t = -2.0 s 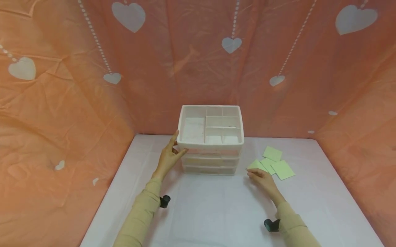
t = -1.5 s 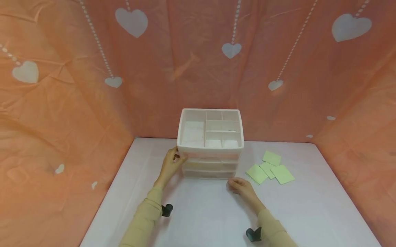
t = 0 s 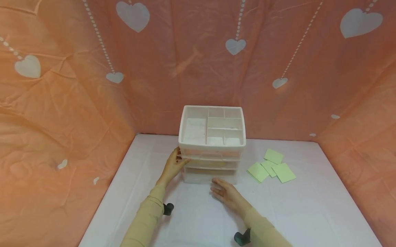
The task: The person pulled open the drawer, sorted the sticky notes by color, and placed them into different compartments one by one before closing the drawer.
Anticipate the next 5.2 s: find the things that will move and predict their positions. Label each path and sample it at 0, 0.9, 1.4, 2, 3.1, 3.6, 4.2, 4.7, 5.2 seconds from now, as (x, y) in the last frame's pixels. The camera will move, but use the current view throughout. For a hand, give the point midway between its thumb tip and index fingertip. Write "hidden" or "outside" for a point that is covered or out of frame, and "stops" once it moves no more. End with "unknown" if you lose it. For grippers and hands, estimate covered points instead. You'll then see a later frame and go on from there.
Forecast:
clear plastic drawer: (210, 176) (210, 182) (210, 183) (210, 184) stops
right hand: (213, 180) (212, 192) (211, 196) (211, 199) (211, 201) (211, 206) (225, 188) (252, 164) (258, 167)

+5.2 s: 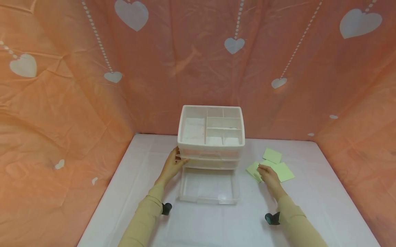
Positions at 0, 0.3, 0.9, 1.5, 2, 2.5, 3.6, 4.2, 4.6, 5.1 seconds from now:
green sticky note pad: (255, 171) (255, 171) (257, 171) (258, 173) (260, 174) (260, 173) (223, 174) (203, 181) (199, 184) (195, 187)
right hand: (257, 166) (258, 170) (259, 173) (261, 176) (264, 174) (267, 171) (230, 169) (210, 175) (205, 177) (201, 181)

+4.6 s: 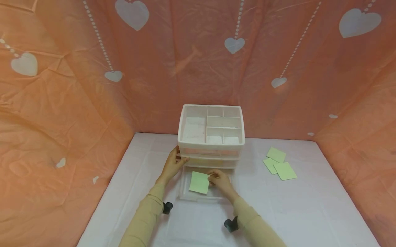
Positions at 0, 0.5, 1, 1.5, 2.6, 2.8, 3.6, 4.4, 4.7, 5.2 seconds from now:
right hand: (205, 176) (201, 180) (200, 180) (203, 177) (264, 161) (278, 161) (291, 176) (289, 181) (294, 179) (293, 177)

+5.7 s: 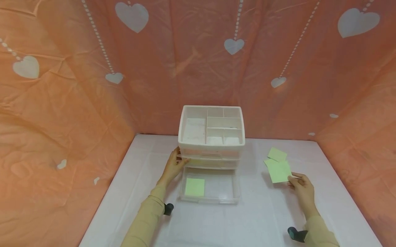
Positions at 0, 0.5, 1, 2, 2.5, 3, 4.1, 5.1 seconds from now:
green sticky note pad: (280, 172) (261, 174) (240, 172) (213, 183) (212, 187) stops
right hand: (287, 175) (269, 171) (248, 168) (219, 175) (217, 180) (218, 180) (243, 167) (281, 167)

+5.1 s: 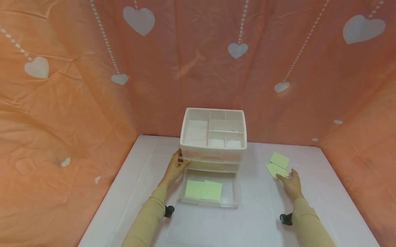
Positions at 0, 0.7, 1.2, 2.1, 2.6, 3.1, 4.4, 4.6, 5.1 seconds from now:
green sticky note pad: (277, 171) (277, 171) (280, 175) (272, 177) (270, 174) (256, 173) (225, 190) stops
right hand: (283, 172) (280, 178) (284, 183) (279, 180) (277, 174) (263, 170) (227, 183) stops

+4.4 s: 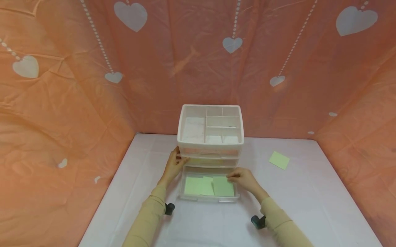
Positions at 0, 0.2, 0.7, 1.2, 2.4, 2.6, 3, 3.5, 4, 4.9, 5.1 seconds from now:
green sticky note pad: (279, 161) (279, 161) (279, 161) (279, 161) (279, 161) (279, 160) (271, 169) (270, 171) (270, 174) (266, 169) (264, 166)
right hand: (225, 178) (226, 180) (228, 180) (228, 177) (277, 171) (277, 172) (274, 171) (273, 174) (273, 175) (276, 167) (273, 166)

